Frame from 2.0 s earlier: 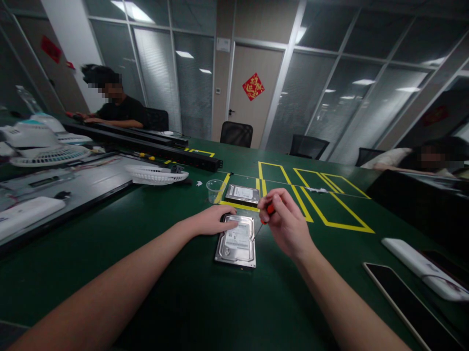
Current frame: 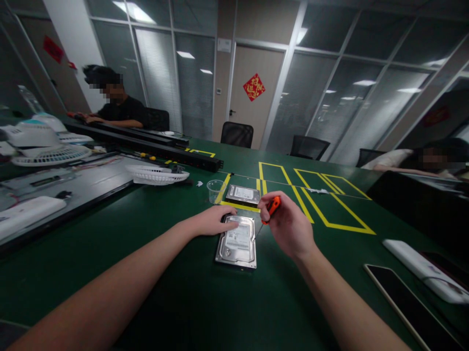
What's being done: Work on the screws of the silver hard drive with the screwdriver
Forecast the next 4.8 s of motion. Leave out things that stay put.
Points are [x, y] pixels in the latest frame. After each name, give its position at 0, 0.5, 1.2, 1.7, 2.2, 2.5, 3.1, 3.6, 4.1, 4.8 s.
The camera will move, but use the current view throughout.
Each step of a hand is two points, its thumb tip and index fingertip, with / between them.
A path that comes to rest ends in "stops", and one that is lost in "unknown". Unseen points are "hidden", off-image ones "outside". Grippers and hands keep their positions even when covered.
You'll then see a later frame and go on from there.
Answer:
right hand: [280, 194]/[268, 199] [279, 195]/[270, 198] [281, 195]/[270, 199] [271, 200]/[274, 203] [274, 199]/[271, 203] [280, 195]/[271, 198] [279, 195]/[271, 199] [271, 198]/[276, 202] stops

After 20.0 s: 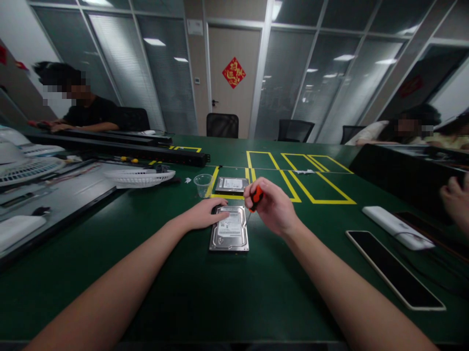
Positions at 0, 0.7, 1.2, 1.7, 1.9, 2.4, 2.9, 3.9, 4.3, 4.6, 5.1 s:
right hand: [260, 182]/[253, 194] [256, 186]/[254, 195] [262, 179]/[254, 192] [255, 184]/[252, 192] [260, 179]/[249, 192] [254, 185]/[253, 194] [260, 180]/[248, 191] [253, 187]/[250, 198] [257, 182]/[251, 195] [258, 182]/[250, 197] [252, 188]/[253, 195]

